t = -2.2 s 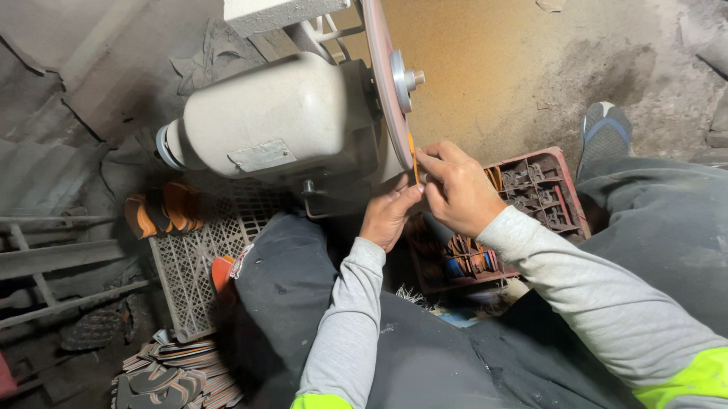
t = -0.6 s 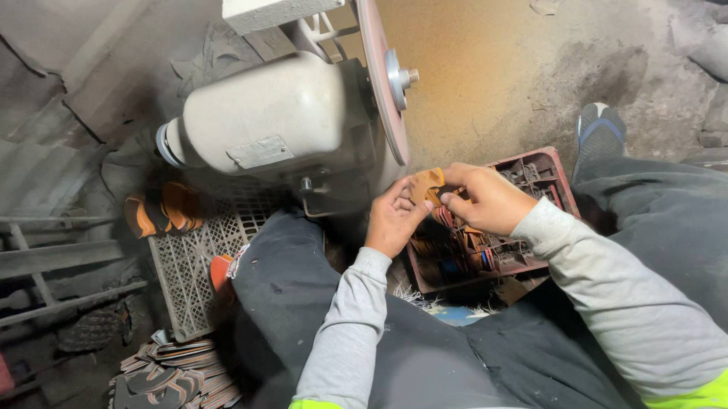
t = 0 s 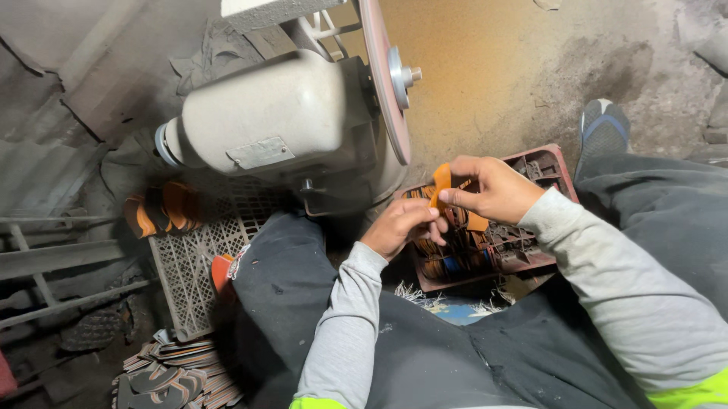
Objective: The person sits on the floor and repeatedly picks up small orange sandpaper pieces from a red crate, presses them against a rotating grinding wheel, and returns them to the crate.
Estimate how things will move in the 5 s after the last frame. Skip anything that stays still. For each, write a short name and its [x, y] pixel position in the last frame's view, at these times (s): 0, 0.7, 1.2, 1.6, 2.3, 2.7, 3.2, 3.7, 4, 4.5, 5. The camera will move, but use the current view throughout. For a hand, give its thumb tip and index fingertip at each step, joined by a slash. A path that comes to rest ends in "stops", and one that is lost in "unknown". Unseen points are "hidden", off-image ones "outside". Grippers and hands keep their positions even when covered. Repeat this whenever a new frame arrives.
curved orange sandpaper piece: [440, 184] [448, 201] [415, 231] [417, 228] [429, 243] [420, 225] [413, 216] [420, 224] [452, 206] [429, 146] [436, 156]
left hand: [435, 212]/[445, 213] [446, 223]/[439, 190] [415, 212]/[417, 211] [434, 222]/[439, 226] [442, 241]/[442, 242] [402, 197]/[425, 214] [422, 206]/[430, 219] [438, 219]/[436, 216] [448, 227]/[430, 186] [430, 185]/[430, 160] [439, 192]/[428, 173]
right hand: [444, 197]/[435, 183] [454, 170]/[463, 175] [426, 225]/[438, 244] [430, 246]/[441, 257] [435, 264]/[449, 271] [452, 178]/[434, 209] [429, 231]/[441, 250] [441, 236]/[443, 240] [449, 190]/[462, 191] [439, 165]/[427, 143] [435, 168]/[434, 151]

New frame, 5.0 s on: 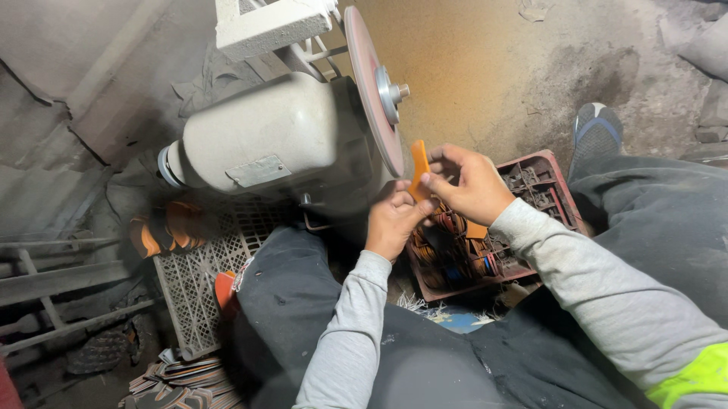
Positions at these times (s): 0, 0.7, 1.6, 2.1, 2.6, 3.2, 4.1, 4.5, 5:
curved orange sandpaper piece: [420, 169] [466, 213] [473, 229] stops
curved gray and orange sandpaper piece: [429, 228] [429, 228] [420, 223] [421, 220] [427, 195] [416, 164] [422, 193] [401, 154] [424, 195]
left hand: [432, 201]/[421, 183] [432, 233]/[424, 221] [421, 229]/[411, 221] [418, 226]/[407, 215] [421, 219]/[401, 188] [426, 207]/[411, 182] [428, 228]/[410, 199] [414, 189]/[413, 175] [431, 228]/[411, 201]
right hand: [426, 178]/[424, 161] [476, 209]/[479, 204] [433, 245]/[435, 221] [432, 232]/[437, 212] [443, 203]/[439, 198] [423, 195]/[422, 160] [443, 196]/[425, 181] [426, 167]/[405, 139] [449, 196]/[426, 180]

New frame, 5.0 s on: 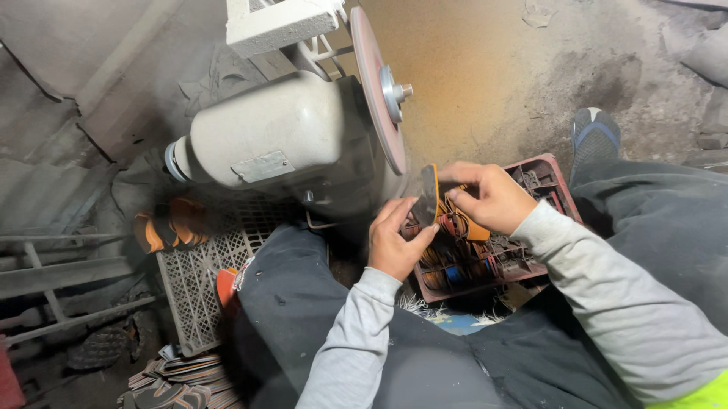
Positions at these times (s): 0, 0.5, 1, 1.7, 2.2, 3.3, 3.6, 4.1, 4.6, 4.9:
curved gray and orange sandpaper piece: [428, 195] [405, 155] [430, 195] [406, 156] [414, 187] [424, 171] [406, 152] [411, 157] [418, 189] [422, 189]
left hand: [434, 229]/[414, 201] [415, 186]/[417, 176] [460, 238]/[447, 221] [414, 189]/[421, 180] [426, 206]/[424, 191] [425, 196]/[421, 181] [413, 188]/[415, 179] [416, 190]/[417, 181] [416, 209]/[407, 192] [418, 209]/[404, 191]
right hand: [452, 197]/[429, 181] [427, 173]/[408, 139] [447, 211]/[432, 184] [427, 174]/[411, 147] [448, 195]/[421, 175] [445, 185]/[425, 167] [422, 177]/[404, 150] [428, 184]/[413, 158] [460, 191]/[435, 181] [464, 187]/[442, 183]

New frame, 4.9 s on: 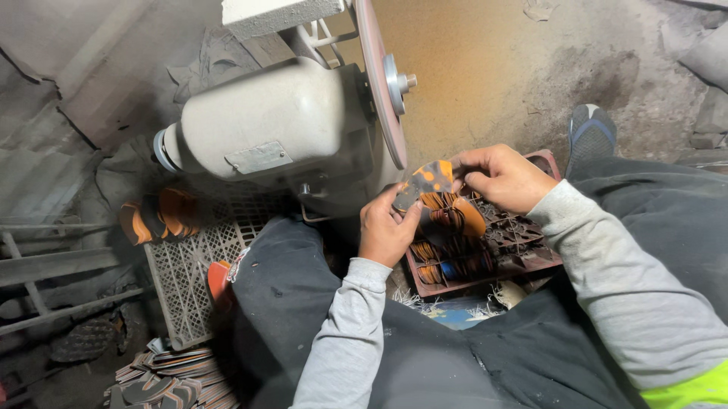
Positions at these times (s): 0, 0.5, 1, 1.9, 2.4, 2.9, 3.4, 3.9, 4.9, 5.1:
curved gray and orange sandpaper piece: [424, 183] [426, 177] [409, 147] [435, 186] [413, 141] [423, 191] [415, 153] [445, 204] [471, 224] [471, 224]
curved gray and orange sandpaper piece: [433, 229] [433, 229] [433, 229] [433, 229] [433, 229] [433, 229] hidden hidden [425, 214] [422, 213]
left hand: [420, 203]/[406, 184] [428, 201]/[415, 182] [416, 177]/[424, 168] [430, 209]/[421, 194] [414, 172]/[423, 166] [418, 208]/[406, 193] [415, 187]/[420, 178] [432, 211]/[426, 182] [427, 220]/[417, 196] [426, 221]/[416, 197]
right hand: [467, 181]/[445, 177] [460, 178]/[436, 160] [434, 165]/[410, 131] [465, 179]/[443, 164] [433, 161]/[410, 128] [461, 190]/[440, 180] [432, 177]/[409, 147] [459, 201]/[459, 197] [433, 241]/[433, 215] [428, 234]/[432, 213]

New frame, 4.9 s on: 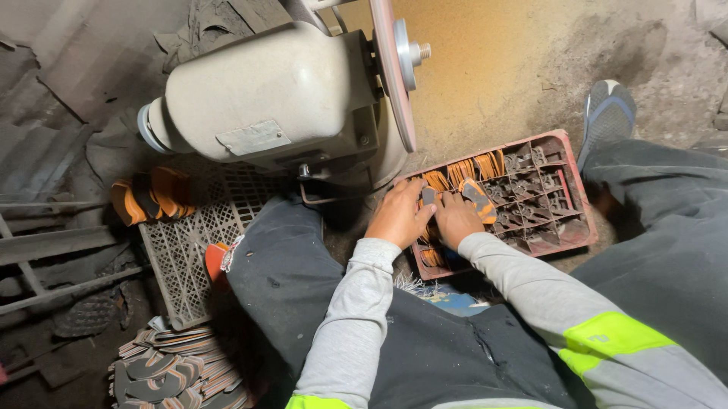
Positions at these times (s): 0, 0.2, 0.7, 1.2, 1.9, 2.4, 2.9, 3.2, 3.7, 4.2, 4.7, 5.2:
curved gray and orange sandpaper piece: [429, 199] [426, 198] [459, 186] [416, 130] [414, 133] [417, 135] [423, 173] [433, 151] [416, 140] [429, 146] [415, 150] [438, 148]
left hand: [432, 207]/[422, 180] [431, 208]/[421, 182] [447, 210]/[461, 206] [424, 168]/[432, 160] [422, 174]/[422, 157] [430, 176]/[433, 171] [437, 203]/[433, 183] [437, 190]/[436, 171] [426, 183]/[432, 172] [434, 186]/[434, 168] [430, 194]/[435, 185] [443, 190]/[439, 173]
right hand: [436, 226]/[437, 200] [431, 219]/[436, 198] [475, 170]/[468, 151] [438, 149]/[421, 112] [437, 158]/[418, 121] [445, 162]/[422, 124] [458, 187]/[429, 157] [460, 169]/[437, 141] [429, 174]/[417, 129] [456, 167]/[432, 132] [443, 186]/[419, 139] [461, 172]/[441, 141]

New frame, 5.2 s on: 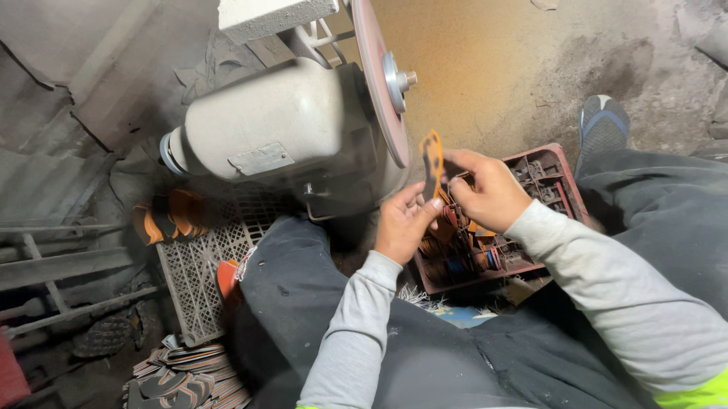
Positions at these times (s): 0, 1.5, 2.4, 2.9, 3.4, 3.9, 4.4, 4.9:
curved gray and orange sandpaper piece: [432, 164] [422, 154] [417, 157] [426, 189] [416, 152] [442, 185] [467, 193] [476, 209]
left hand: [439, 202]/[435, 187] [431, 185]/[434, 172] [426, 186]/[432, 171] [437, 208]/[428, 186] [424, 184]/[432, 171] [442, 198]/[434, 181] [463, 214]/[460, 194] [441, 221]/[434, 209]
right hand: [454, 184]/[434, 157] [444, 161]/[427, 145] [440, 167]/[421, 146] [457, 199]/[434, 179] [435, 180]/[420, 149] [460, 173]/[473, 186] [467, 183]/[487, 168] [488, 208]/[482, 188]

